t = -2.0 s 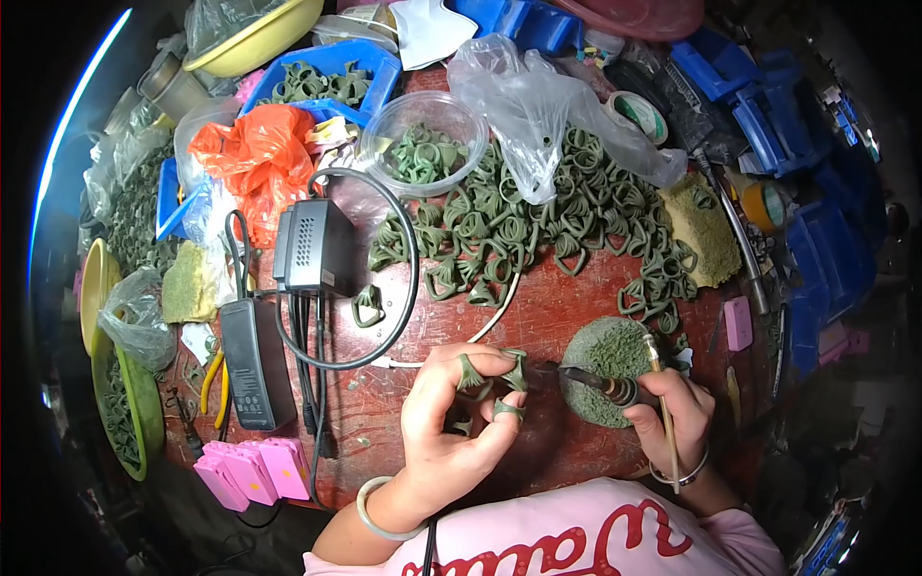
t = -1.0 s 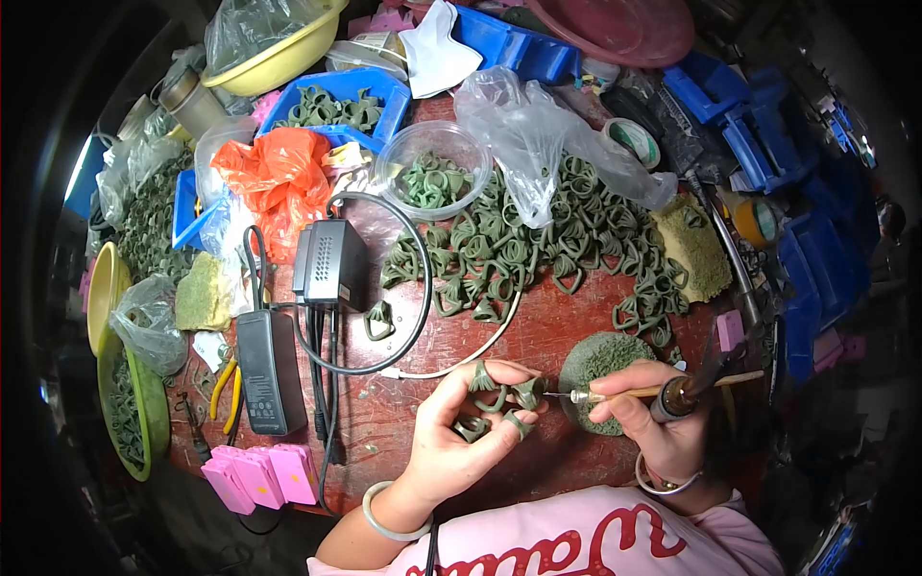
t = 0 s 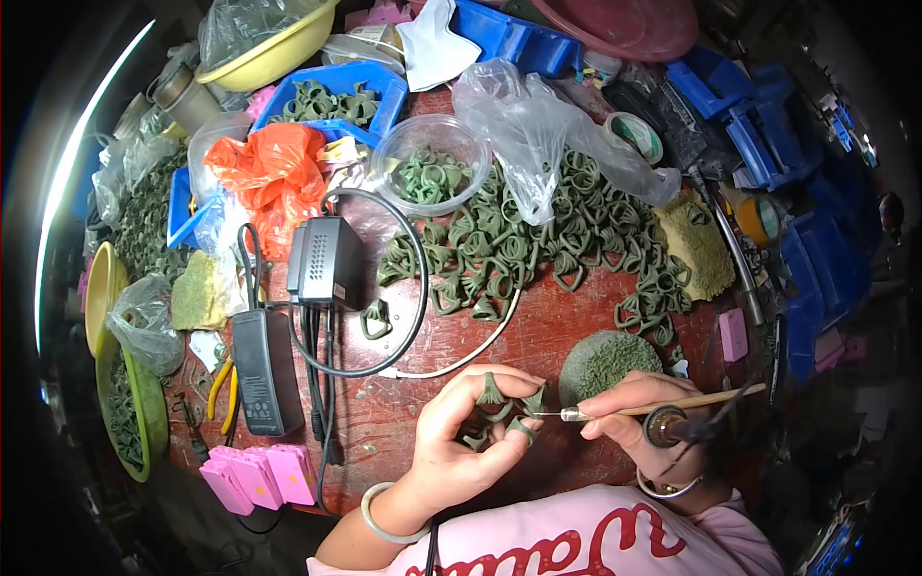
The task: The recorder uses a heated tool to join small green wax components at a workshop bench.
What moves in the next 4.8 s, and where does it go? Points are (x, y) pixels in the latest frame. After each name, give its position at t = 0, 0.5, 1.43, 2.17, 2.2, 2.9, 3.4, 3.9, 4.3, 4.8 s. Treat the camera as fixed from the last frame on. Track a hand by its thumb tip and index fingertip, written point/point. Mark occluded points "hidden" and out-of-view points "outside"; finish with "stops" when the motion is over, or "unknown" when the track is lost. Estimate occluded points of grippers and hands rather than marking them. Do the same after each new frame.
green wax ring cluster: (504, 410) (502, 410) (499, 408) (481, 408) stops
soldering iron: (668, 426) (689, 399) (660, 431) (645, 352) (645, 352) (649, 358) (645, 367) (643, 364) (645, 366) (641, 374)
wooden-handled craft knife: (653, 406) (662, 391) (638, 421) (605, 390) (605, 390) (608, 394) (607, 397) stops
left hand: (523, 423)/(526, 391) (522, 425)/(525, 392) (521, 426)/(525, 389) (509, 415)/(490, 387) stops
right hand: (595, 421)/(591, 402) (613, 402)/(606, 387) (579, 450)/(572, 428) (577, 401)/(559, 399) (578, 401)/(560, 399) (577, 407)/(559, 403) (574, 410)/(552, 405) stops

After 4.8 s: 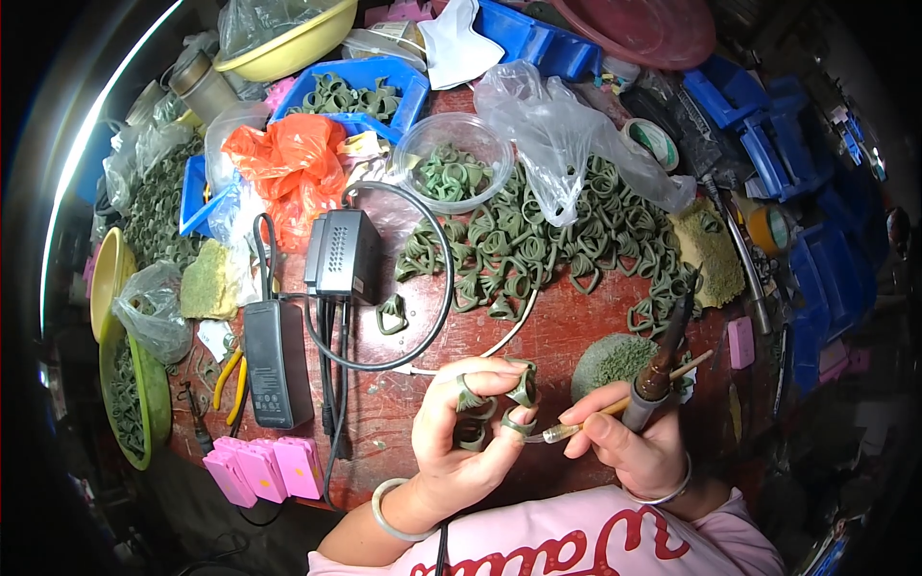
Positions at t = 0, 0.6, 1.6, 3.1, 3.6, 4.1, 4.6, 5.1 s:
green wax ring cluster: (496, 405) (507, 403) (513, 408) (508, 403) stops
soldering iron: (655, 377) (677, 392) (704, 387) (619, 408) (618, 408) (618, 408) (637, 401) (641, 396)
wooden-handled craft knife: (621, 405) (645, 397) (676, 389) (662, 413) (661, 413) (661, 413) (672, 408) (672, 407)
left hand: (521, 409)/(503, 382) (535, 418)/(521, 380) (535, 415)/(533, 385) (533, 415)/(529, 382) (536, 415)/(532, 386) (532, 416)/(525, 385) (537, 417)/(522, 381) (509, 388)/(522, 368)
right hand: (590, 416)/(571, 410) (603, 409)/(592, 398) (635, 393)/(622, 379) (620, 423)/(641, 404) unknown

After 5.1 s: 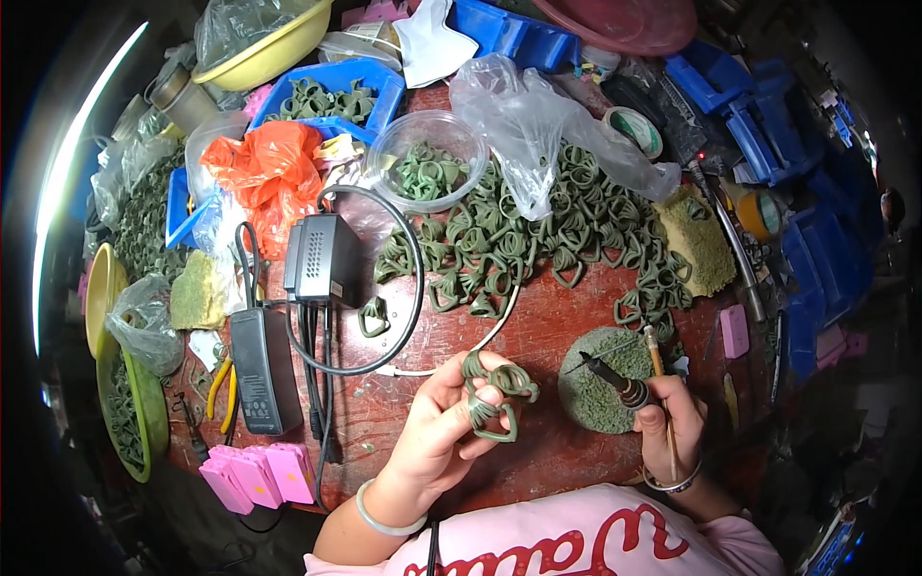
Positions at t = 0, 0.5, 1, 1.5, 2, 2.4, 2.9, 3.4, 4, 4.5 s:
soldering iron: (631, 390) (622, 392) (609, 395) (597, 399) (597, 399) (612, 402) (605, 403) (608, 402) (611, 402) (619, 397)
left hand: (491, 387)/(506, 365) (485, 380)/(513, 379) (483, 372)/(522, 387) (478, 374)/(523, 393) (479, 376)/(522, 391) (482, 375)/(520, 389) (492, 391)/(516, 384) (494, 392)/(515, 390) (492, 393)/(516, 386) (512, 414)/(511, 380)
right hand: (631, 408)/(637, 394) (623, 412)/(637, 392) (607, 411)/(633, 385) (598, 418)/(627, 389) (596, 417)/(626, 390) (605, 419)/(634, 390) (606, 420)/(632, 392) unknown

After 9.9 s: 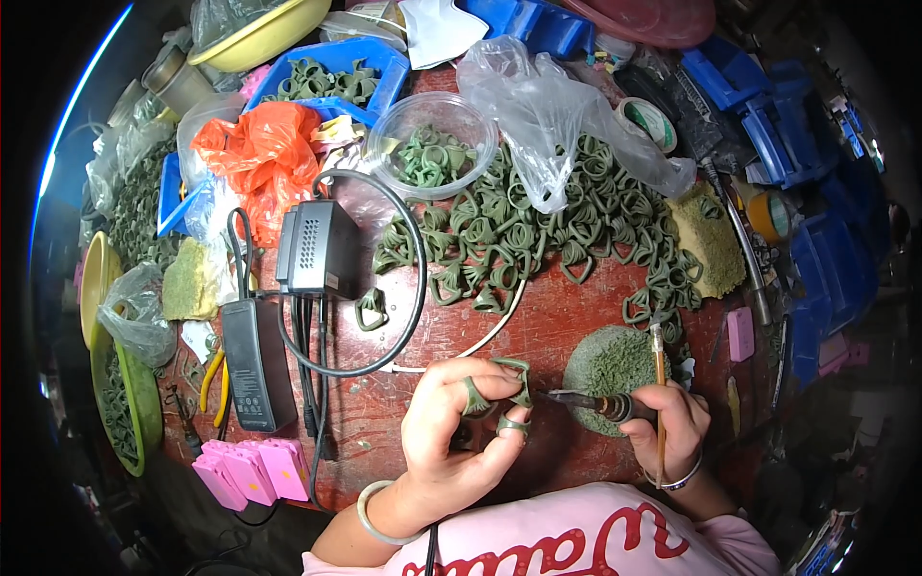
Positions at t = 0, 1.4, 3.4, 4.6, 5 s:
soldering iron: (614, 406) (609, 405) (661, 379) (614, 407) (613, 407)
wooden-handled craft knife: (661, 402) (659, 401) (710, 395) (658, 410) (657, 410)
right hand: (616, 427)/(639, 394) (607, 426)/(636, 394) (668, 400)/(693, 388) (615, 423)/(637, 400) unknown

